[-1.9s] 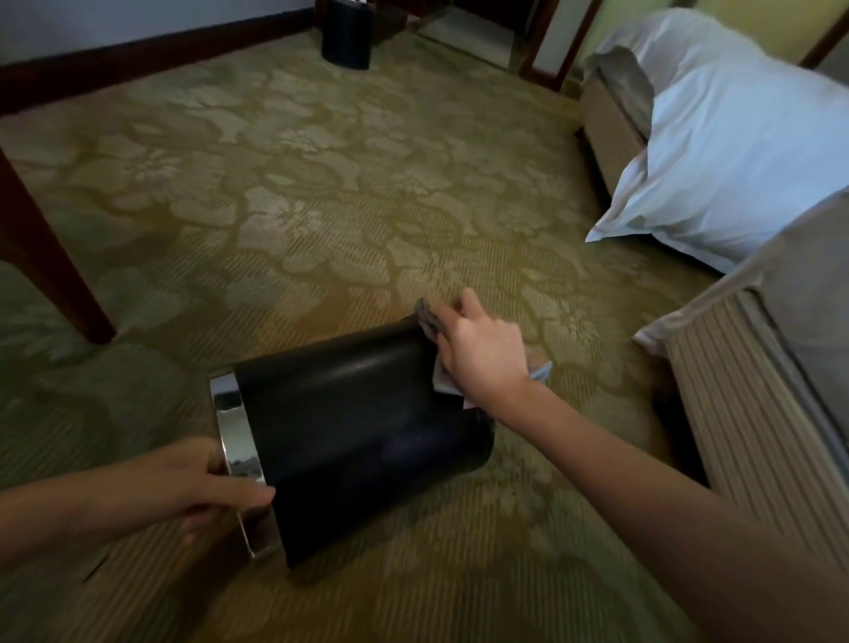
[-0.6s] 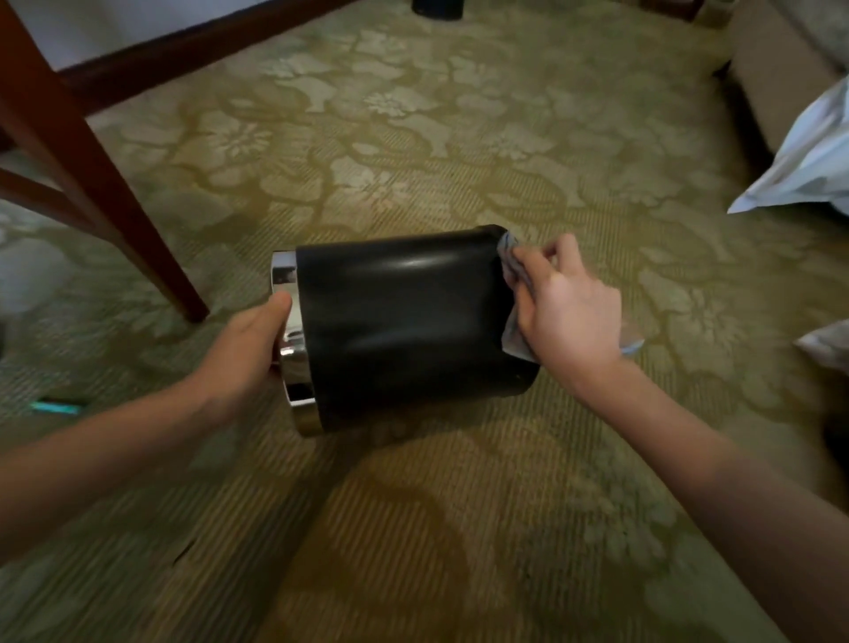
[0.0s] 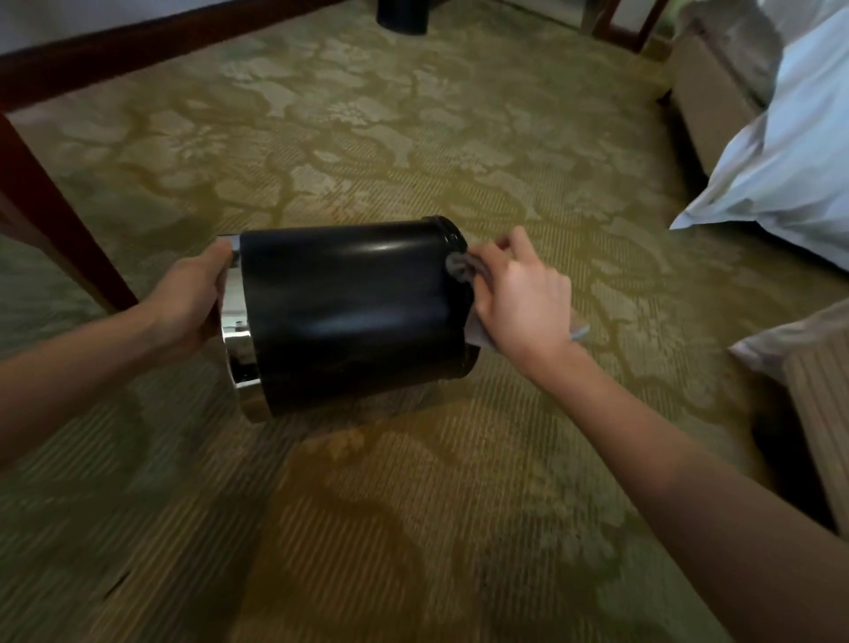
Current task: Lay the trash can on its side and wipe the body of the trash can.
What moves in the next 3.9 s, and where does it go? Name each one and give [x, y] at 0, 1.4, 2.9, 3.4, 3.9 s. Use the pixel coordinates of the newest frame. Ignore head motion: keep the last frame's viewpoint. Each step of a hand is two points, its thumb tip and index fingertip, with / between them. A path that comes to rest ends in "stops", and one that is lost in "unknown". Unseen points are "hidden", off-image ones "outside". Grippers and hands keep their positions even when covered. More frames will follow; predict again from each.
black trash can with chrome rim: [348, 316] [359, 430] [368, 619] outside outside
gray cleaning cloth: [478, 305] [275, 430] outside outside outside
left hand: [237, 242]/[279, 250] [262, 538]/[275, 502] outside outside outside
right hand: [479, 269]/[475, 253] [240, 378]/[232, 355] outside outside [261, 625]/[223, 594]

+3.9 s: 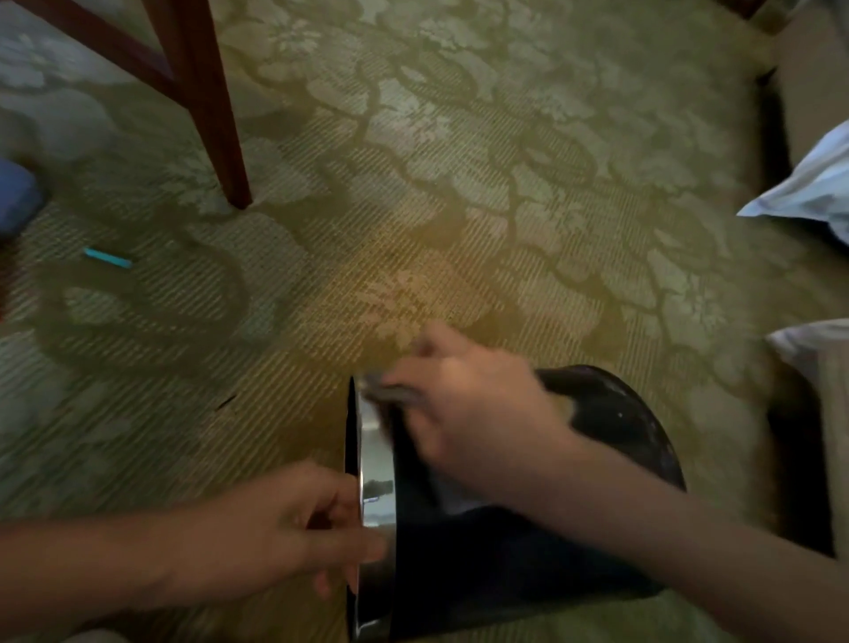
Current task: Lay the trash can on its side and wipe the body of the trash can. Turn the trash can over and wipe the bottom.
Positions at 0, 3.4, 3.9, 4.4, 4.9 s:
black trash can with chrome rim: [504, 510] [511, 307] [504, 302] stops
gray cleaning cloth: [438, 457] [457, 410] [752, 370] [632, 408] [634, 393]
left hand: [394, 539]/[378, 561] [379, 335]/[400, 413] [412, 160]/[426, 189] [428, 180]/[473, 172] [425, 185]/[468, 175]
right hand: [402, 407]/[372, 385] [471, 407]/[448, 417] [717, 328]/[701, 275] [594, 382]/[578, 373] [585, 365]/[571, 359]

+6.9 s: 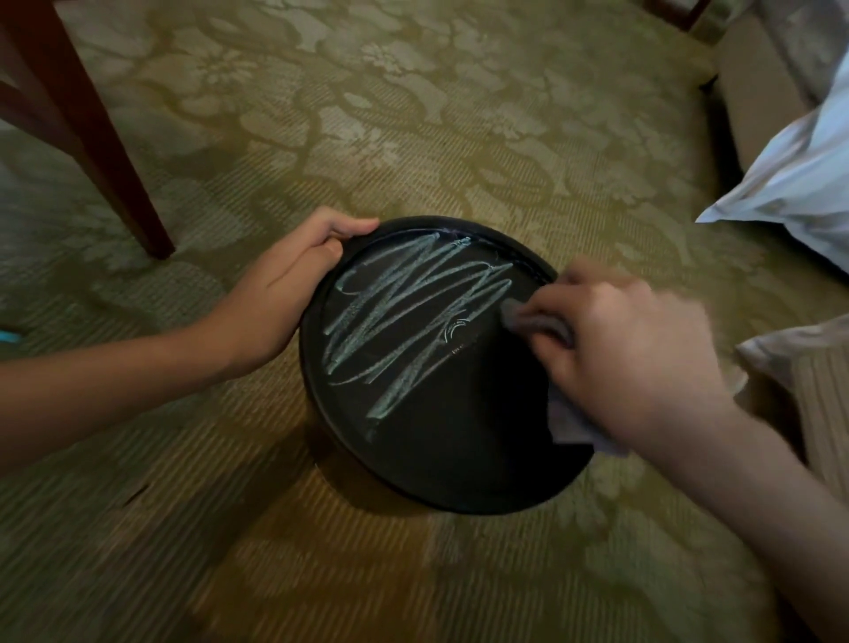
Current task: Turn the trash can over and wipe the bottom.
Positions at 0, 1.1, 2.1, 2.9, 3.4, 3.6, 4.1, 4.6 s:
gray cleaning cloth: [564, 391] [602, 408] [591, 372] [489, 312] [499, 304] [557, 334] [564, 382] [588, 366]
right hand: [514, 326]/[503, 309] [560, 345]/[575, 351] [563, 330]/[572, 319] [457, 244]/[458, 243] [477, 239]/[476, 234] [532, 284]/[533, 275] [533, 308]/[537, 304] [527, 299]/[516, 285]

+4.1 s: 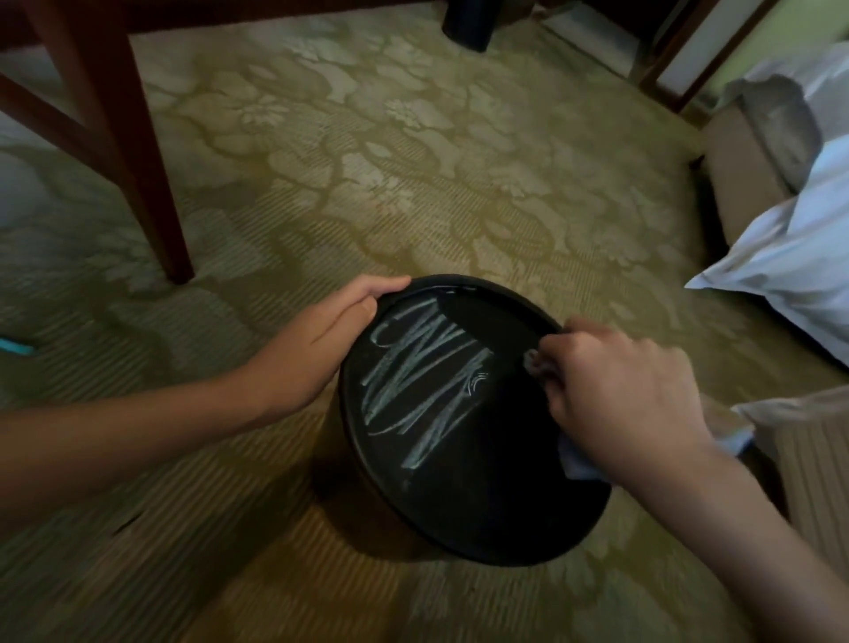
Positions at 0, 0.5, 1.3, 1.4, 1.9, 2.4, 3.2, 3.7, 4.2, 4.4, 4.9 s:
gray cleaning cloth: [570, 444] [593, 431] [497, 382] [586, 420] [594, 446] [587, 456] [457, 406] [447, 426] [463, 454] [535, 493] [508, 489]
right hand: [544, 371]/[547, 367] [539, 362]/[528, 347] [445, 316]/[440, 309] [505, 355]/[512, 359] [507, 381]/[506, 370] [498, 395]/[492, 380] [410, 348]/[395, 336] [393, 365]/[383, 354] [397, 391]/[393, 384] [444, 442]/[426, 420] [413, 448]/[394, 432]

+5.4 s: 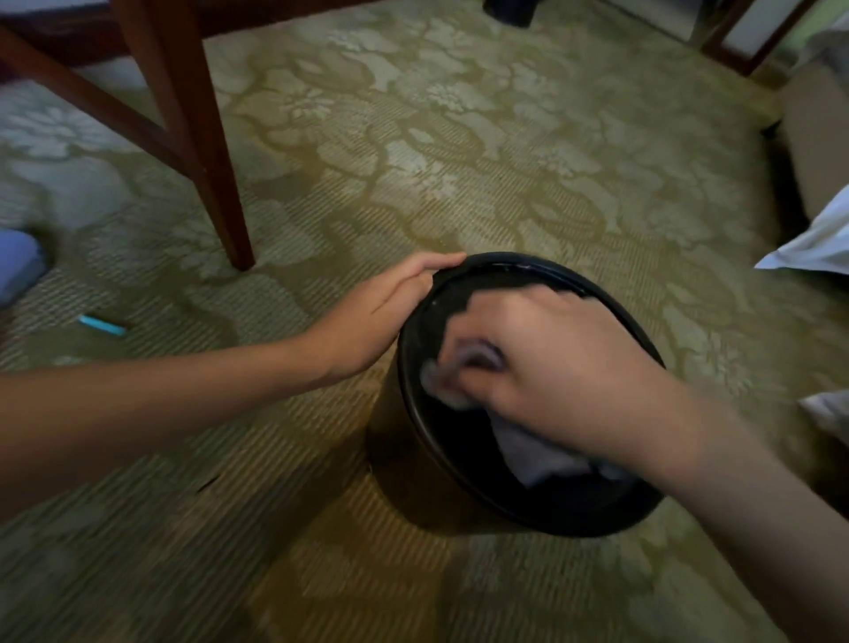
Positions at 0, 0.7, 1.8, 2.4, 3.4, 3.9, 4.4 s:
gray cleaning cloth: [520, 440] [575, 346] [573, 376] [513, 478] [561, 454] [584, 451] [686, 414]
left hand: [426, 277]/[462, 259] [427, 272]/[463, 255] [432, 270]/[466, 258] [429, 274]/[465, 260] [459, 262]/[470, 257] [471, 268]/[491, 252] [470, 268]/[499, 250]
right hand: [438, 376]/[424, 365] [542, 280]/[534, 268] [534, 305]/[533, 291] [453, 419]/[440, 394] [497, 399]/[478, 373] [530, 397]/[512, 370] [629, 346]/[626, 313]

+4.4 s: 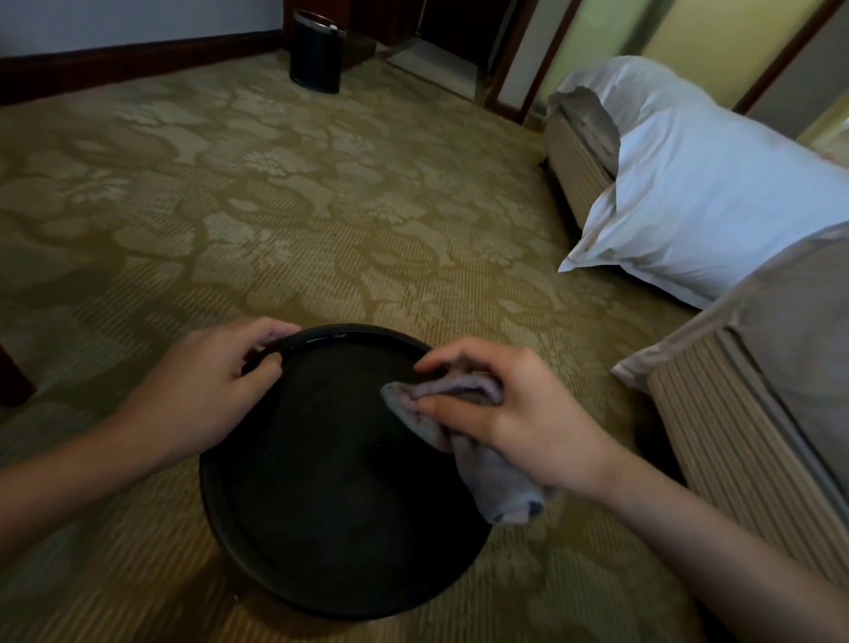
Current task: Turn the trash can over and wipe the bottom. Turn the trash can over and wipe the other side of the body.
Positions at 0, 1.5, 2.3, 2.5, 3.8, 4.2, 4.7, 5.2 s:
black trash can with chrome rim: [348, 473] [276, 441] [417, 476] [434, 492] [448, 529] [447, 547] [458, 574] [458, 573]
gray cleaning cloth: [478, 451] [432, 587] [593, 455] [593, 487] [388, 501] [448, 482] [495, 469] [512, 474]
left hand: [281, 355]/[309, 329] [283, 415]/[289, 391] [295, 396]/[297, 435] [331, 451]/[322, 481] [350, 500]/[329, 414] [355, 482]/[337, 410] [370, 566]/[349, 465] [378, 586]/[351, 480]
right hand: [422, 404]/[417, 373] [393, 545]/[388, 566] [535, 383]/[533, 405] [552, 415]/[536, 435] [366, 430]/[372, 424] [420, 409]/[418, 398] [475, 410]/[486, 410] [485, 409]/[493, 410]

